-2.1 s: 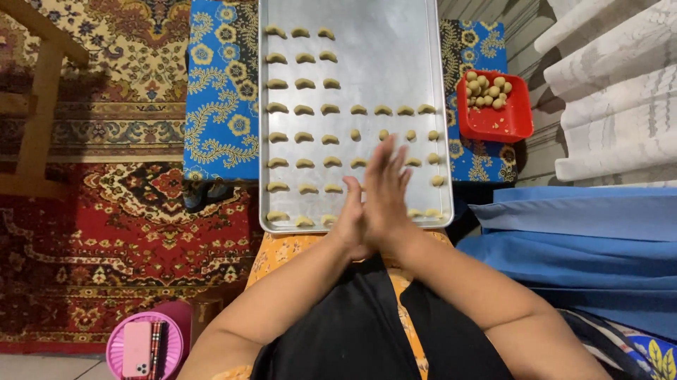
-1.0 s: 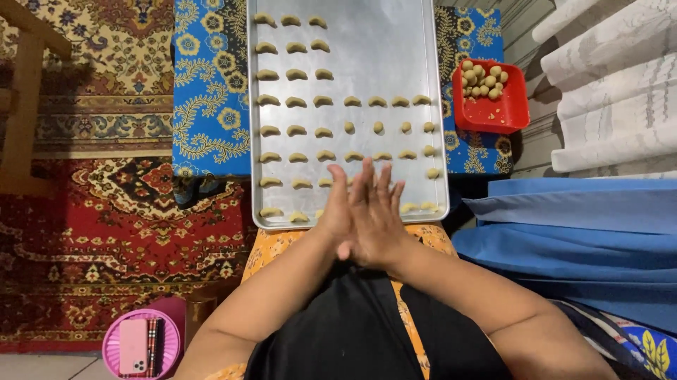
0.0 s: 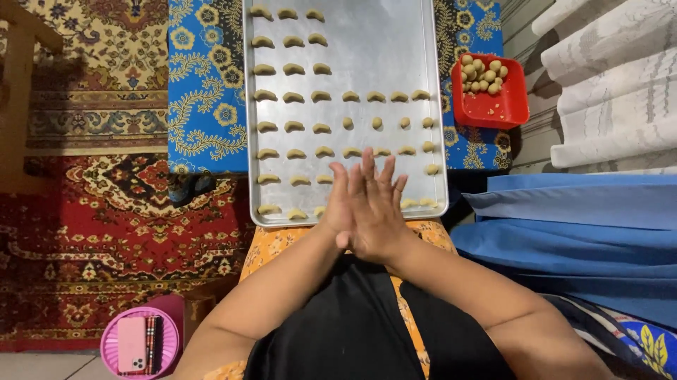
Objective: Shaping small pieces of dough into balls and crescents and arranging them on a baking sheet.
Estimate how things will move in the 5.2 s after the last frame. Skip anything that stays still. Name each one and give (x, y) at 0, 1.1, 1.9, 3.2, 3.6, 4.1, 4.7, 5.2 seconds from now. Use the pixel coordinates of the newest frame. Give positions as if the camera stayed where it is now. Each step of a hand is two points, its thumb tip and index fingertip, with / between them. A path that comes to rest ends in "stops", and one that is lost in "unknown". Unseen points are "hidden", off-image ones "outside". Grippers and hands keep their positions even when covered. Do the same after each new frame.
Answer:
small dough piece: hidden hidden hidden (359, 207) (360, 200) (380, 191) (401, 182) (408, 175)
left hand: (330, 153)/(385, 148) (315, 155)/(386, 151) (345, 232)/(381, 145) (327, 167)/(381, 170) (327, 163)/(387, 164) (382, 171)/(377, 160) (365, 159)/(366, 161) (373, 171)/(366, 174)
right hand: (331, 247)/(354, 165) (344, 213)/(364, 158) (361, 199)/(394, 123) (339, 220)/(369, 143) (363, 209)/(375, 168) (382, 210)/(381, 209) (402, 185)/(405, 177) (408, 172)/(411, 170)

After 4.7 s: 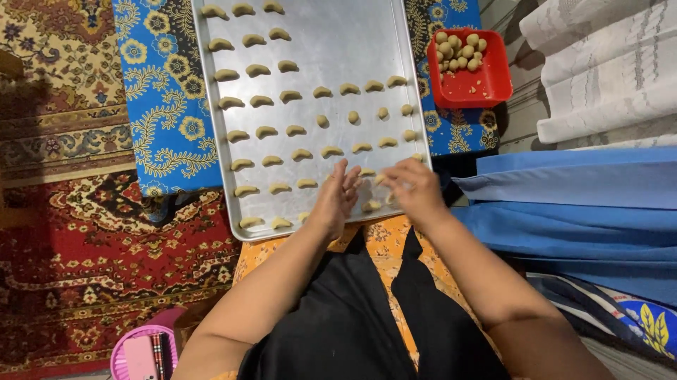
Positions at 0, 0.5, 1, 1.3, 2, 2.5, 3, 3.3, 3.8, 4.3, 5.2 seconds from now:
small dough piece: (380, 178) (391, 166) (389, 167) (390, 166) (389, 170) stops
small dough piece: (418, 157) hidden hidden hidden (363, 186) hidden hidden hidden hidden hidden hidden
left hand: (336, 161)/(342, 160) (348, 170)/(345, 172) (351, 170)/(346, 172) (351, 171)/(345, 173) (341, 162)/(359, 167) (291, 163)/(337, 168) (309, 173)/(371, 175) (307, 178)/(373, 174) (292, 178)/(351, 154) (310, 177)/(373, 173) (299, 183)/(356, 167)
right hand: (381, 181)/(382, 173) (390, 165)/(392, 162) (388, 172)/(388, 161) (387, 169)/(389, 159) (360, 196)/(366, 179) (317, 267)/(308, 185) (309, 216)/(350, 145) (321, 205)/(363, 136) (318, 228)/(349, 160) (324, 204)/(349, 147) (335, 183)/(368, 128)

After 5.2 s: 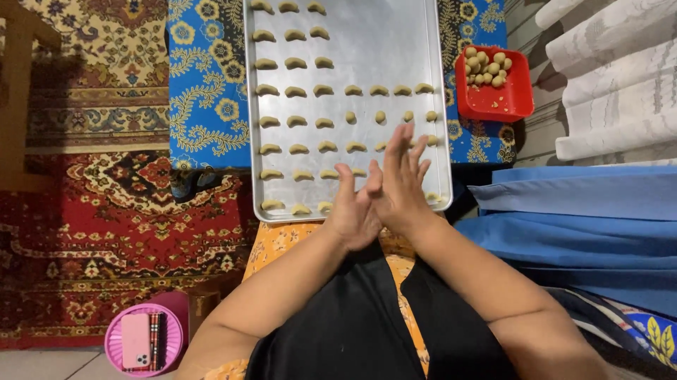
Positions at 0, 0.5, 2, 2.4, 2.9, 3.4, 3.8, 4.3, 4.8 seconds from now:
left hand: (330, 168)/(381, 162) (329, 139)/(390, 136) (329, 166)/(378, 160) (336, 159)/(397, 169) (329, 149)/(385, 152) (328, 161)/(386, 161) (328, 160)/(396, 169) (326, 163)/(379, 151) (340, 168)/(389, 166)
right hand: (363, 172)/(399, 123) (332, 220)/(361, 146) (366, 171)/(397, 130) (356, 192)/(397, 126) (339, 245)/(357, 168) (358, 189)/(394, 128) (347, 196)/(367, 140) (346, 214)/(371, 158) (358, 189)/(404, 126)

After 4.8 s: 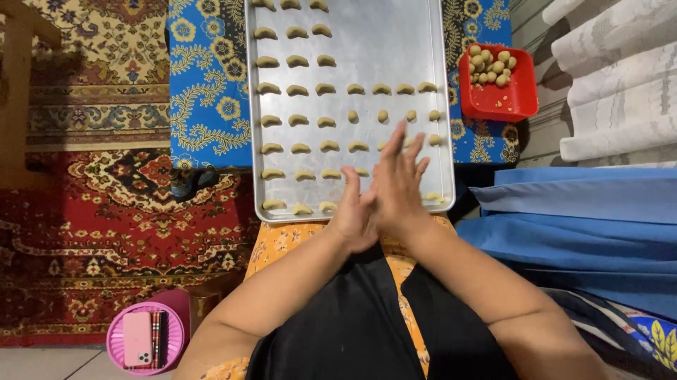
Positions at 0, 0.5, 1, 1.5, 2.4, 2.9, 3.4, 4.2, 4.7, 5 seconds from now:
left hand: (338, 168)/(388, 166) (327, 163)/(377, 150) (330, 171)/(385, 162) (335, 144)/(385, 143) (331, 154)/(386, 151) (327, 163)/(371, 147) (326, 177)/(374, 156) (328, 166)/(382, 149) (329, 156)/(407, 161) (323, 165)/(382, 159)
right hand: (357, 190)/(404, 126) (344, 250)/(367, 164) (367, 170)/(399, 126) (333, 235)/(364, 156) (354, 187)/(391, 128) (338, 263)/(359, 166) (354, 177)/(400, 128) (349, 243)/(374, 155) (361, 194)/(400, 126) (374, 203)/(383, 168)

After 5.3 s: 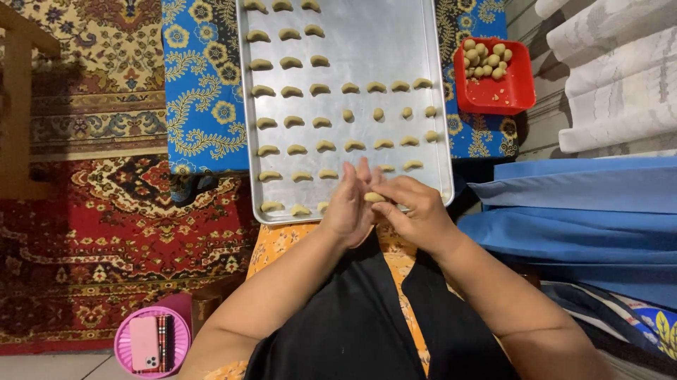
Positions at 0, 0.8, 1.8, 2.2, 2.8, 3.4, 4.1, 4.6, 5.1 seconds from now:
small dough piece: (373, 196) (429, 163) stops
left hand: (336, 160)/(360, 155) (365, 159)/(361, 159) (373, 166)/(364, 168) (370, 165)/(360, 167) (371, 165)/(358, 166) (372, 164)/(364, 167) (333, 147)/(378, 148) (327, 169)/(385, 171) (313, 161)/(373, 146)
right hand: (373, 204)/(371, 189) (427, 167)/(431, 158) (408, 169)/(409, 161) (425, 171)/(428, 150) (423, 165)/(422, 156) (425, 143)/(424, 136) (342, 247)/(338, 160) (350, 201)/(387, 126) (334, 258)/(364, 165)

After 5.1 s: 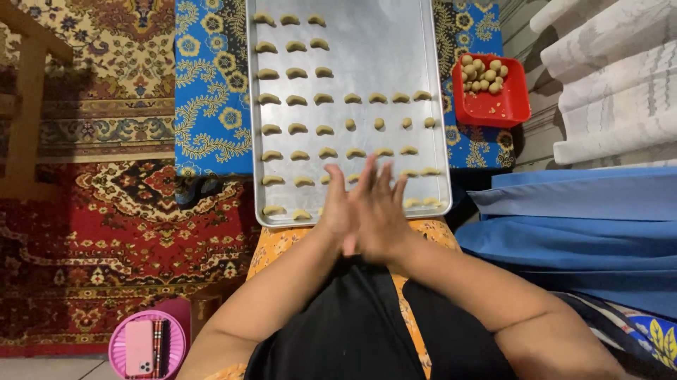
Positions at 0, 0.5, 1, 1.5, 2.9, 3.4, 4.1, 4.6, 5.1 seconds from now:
left hand: (322, 160)/(378, 150) (331, 166)/(390, 173) (316, 169)/(375, 150) (333, 173)/(388, 177) (336, 168)/(374, 150) (318, 159)/(384, 144) (320, 149)/(390, 148) (325, 165)/(380, 158) (323, 160)/(381, 152)
right hand: (338, 254)/(369, 167) (349, 217)/(380, 150) (340, 236)/(378, 156) (360, 193)/(385, 139) (355, 192)/(384, 146) (357, 187)/(385, 143) (359, 184)/(382, 145) (342, 193)/(380, 141) (344, 234)/(369, 164)

